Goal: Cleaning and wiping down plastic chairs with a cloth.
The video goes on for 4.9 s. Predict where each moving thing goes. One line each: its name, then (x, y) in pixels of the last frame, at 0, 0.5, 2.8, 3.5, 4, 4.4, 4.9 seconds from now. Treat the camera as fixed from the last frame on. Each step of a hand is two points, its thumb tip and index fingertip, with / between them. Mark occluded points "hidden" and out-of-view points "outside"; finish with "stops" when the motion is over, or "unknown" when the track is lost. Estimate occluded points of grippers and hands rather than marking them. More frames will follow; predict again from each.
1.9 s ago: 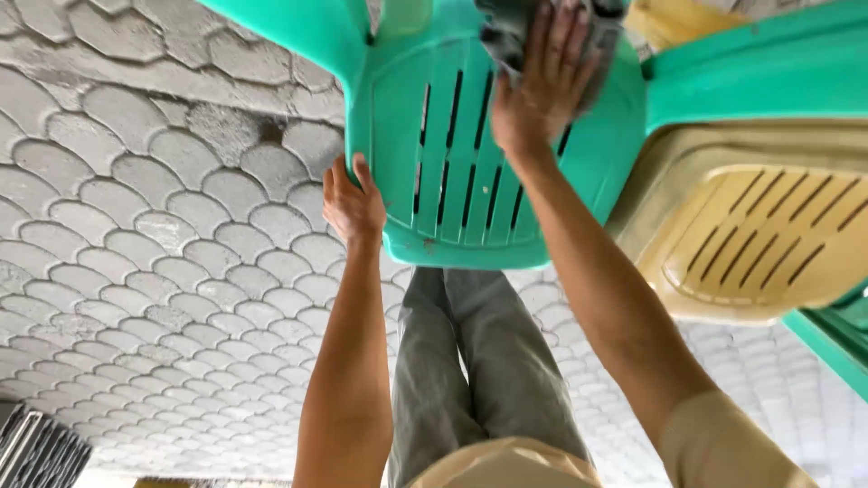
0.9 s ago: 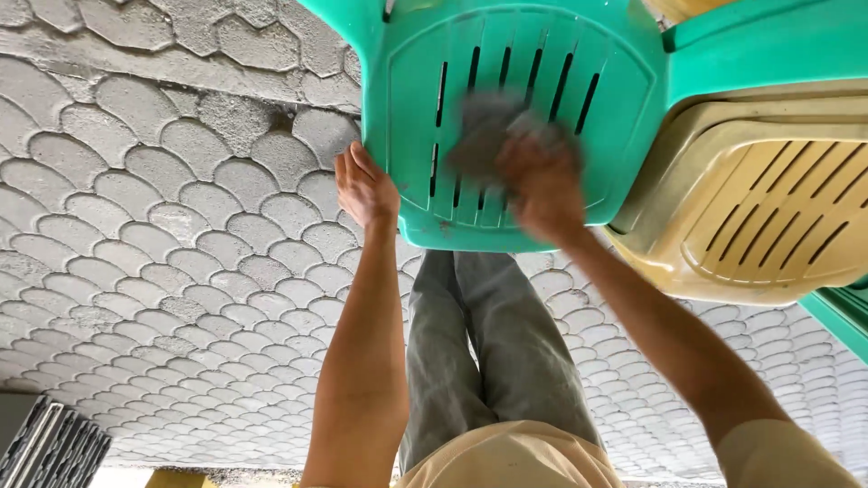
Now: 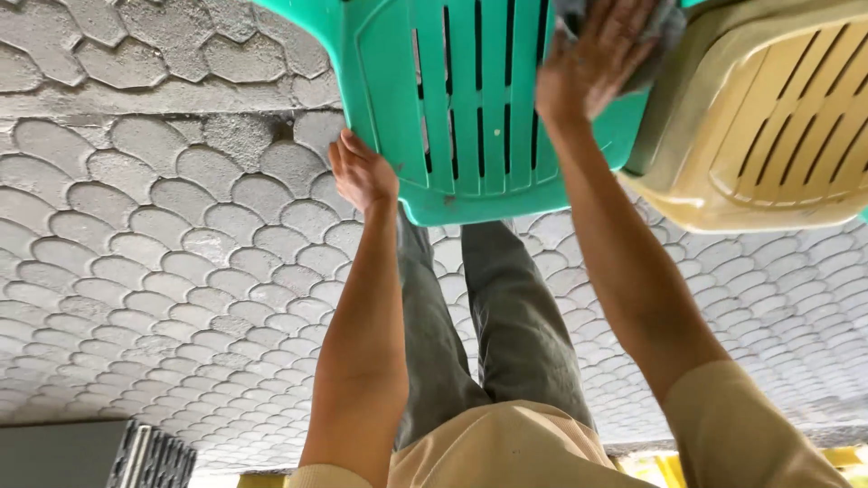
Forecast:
green plastic chair with broken backrest: (481, 68) (480, 112) (469, 84) (496, 9) (508, 1) outside (591, 10)
dark grey cloth: (621, 34) (588, 110) hidden (371, 9) outside outside (370, 27)
left hand: (344, 136)/(364, 142) (353, 127)/(361, 122) (377, 110)/(336, 107) (383, 117)/(335, 112) (362, 129)/(344, 101) unknown
right hand: (554, 34)/outside (528, 74)/(542, 68) unknown

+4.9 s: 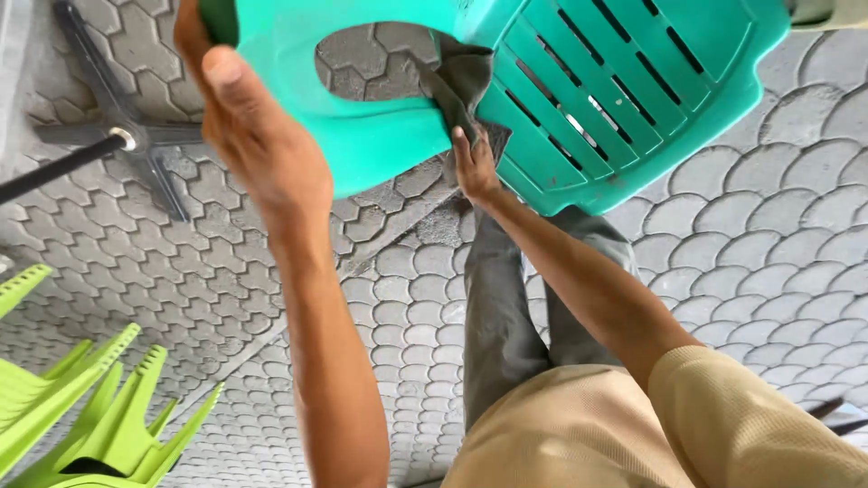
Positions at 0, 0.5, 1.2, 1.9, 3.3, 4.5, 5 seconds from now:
green plastic chair with broken backrest: (522, 61) (555, 3) outside outside outside outside outside
dark grey cloth: (464, 102) (342, 111) (487, 265) hidden outside outside outside
left hand: (207, 68)/outside (155, 75)/outside (178, 34)/outside outside outside outside outside
right hand: (453, 123)/(447, 138) (338, 219)/(304, 145) (627, 209)/(532, 171) unknown

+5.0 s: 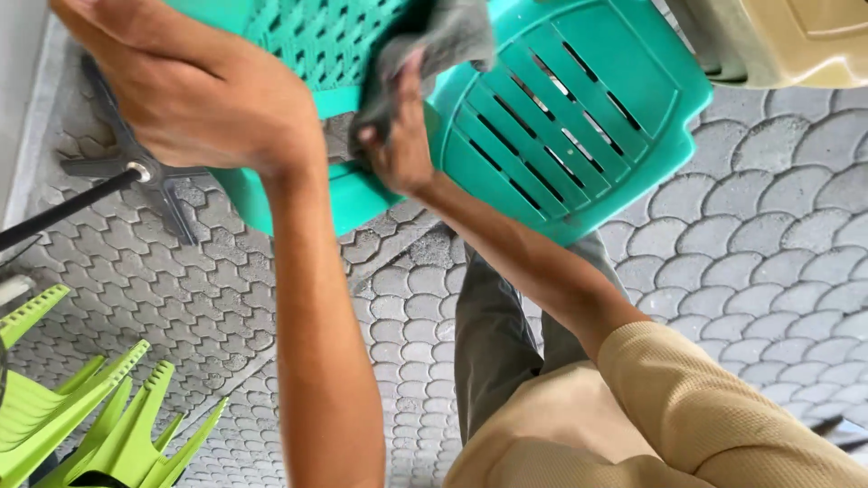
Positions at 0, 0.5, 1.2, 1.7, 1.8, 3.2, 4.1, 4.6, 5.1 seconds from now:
green plastic chair with broken backrest: (495, 88) (476, 77) (475, 124) (489, 98) (480, 107) (560, 196) (534, 290) (483, 415) (419, 455)
dark grey cloth: (427, 61) (588, 54) (516, 78) (625, 43) (624, 45) (734, 176) (756, 257) (621, 381) (512, 422)
left hand: (113, 15)/outside (193, 94)/(180, 89) (463, 190)/(444, 183) (475, 186)/(459, 186) (476, 186)/(459, 185) (481, 354)/(476, 319) (508, 409)/(502, 369) (483, 483)/(482, 434) (447, 463)/(435, 451)
right hand: (381, 118)/(416, 63) (588, 77)/(601, 43) (511, 68)/(515, 36) (630, 8)/outside (628, 6)/outside (756, 156)/(753, 132) (792, 259)/(775, 223) (617, 410)/(635, 344) (490, 455)/(514, 392)

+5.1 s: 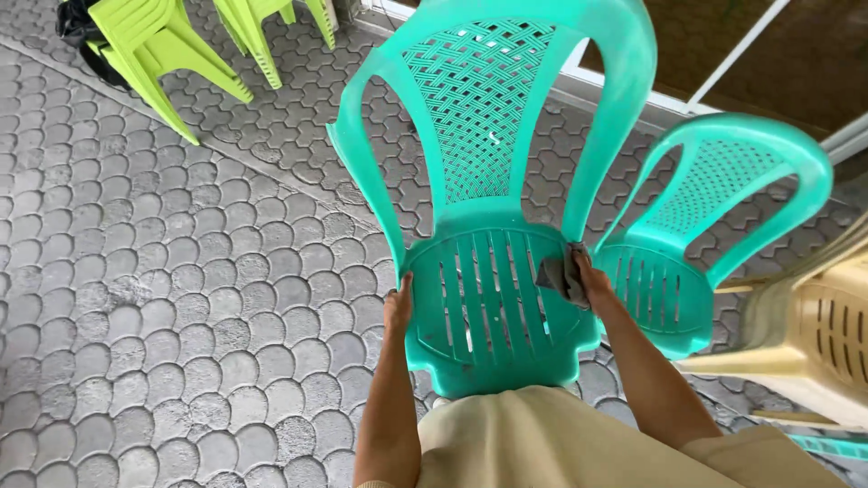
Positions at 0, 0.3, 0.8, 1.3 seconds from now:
green plastic chair with broken backrest: (481, 230) (441, 214) (418, 159) (435, 155)
dark grey cloth: (564, 277) (521, 246) (489, 189) (486, 184)
left hand: (409, 285)/(409, 275) (380, 258)/(377, 284) (371, 195)/(369, 223) (385, 173)/(383, 189)
right hand: (570, 249)/(579, 273) (522, 223)/(540, 250) (498, 167)/(504, 193) (504, 168)/(498, 182)

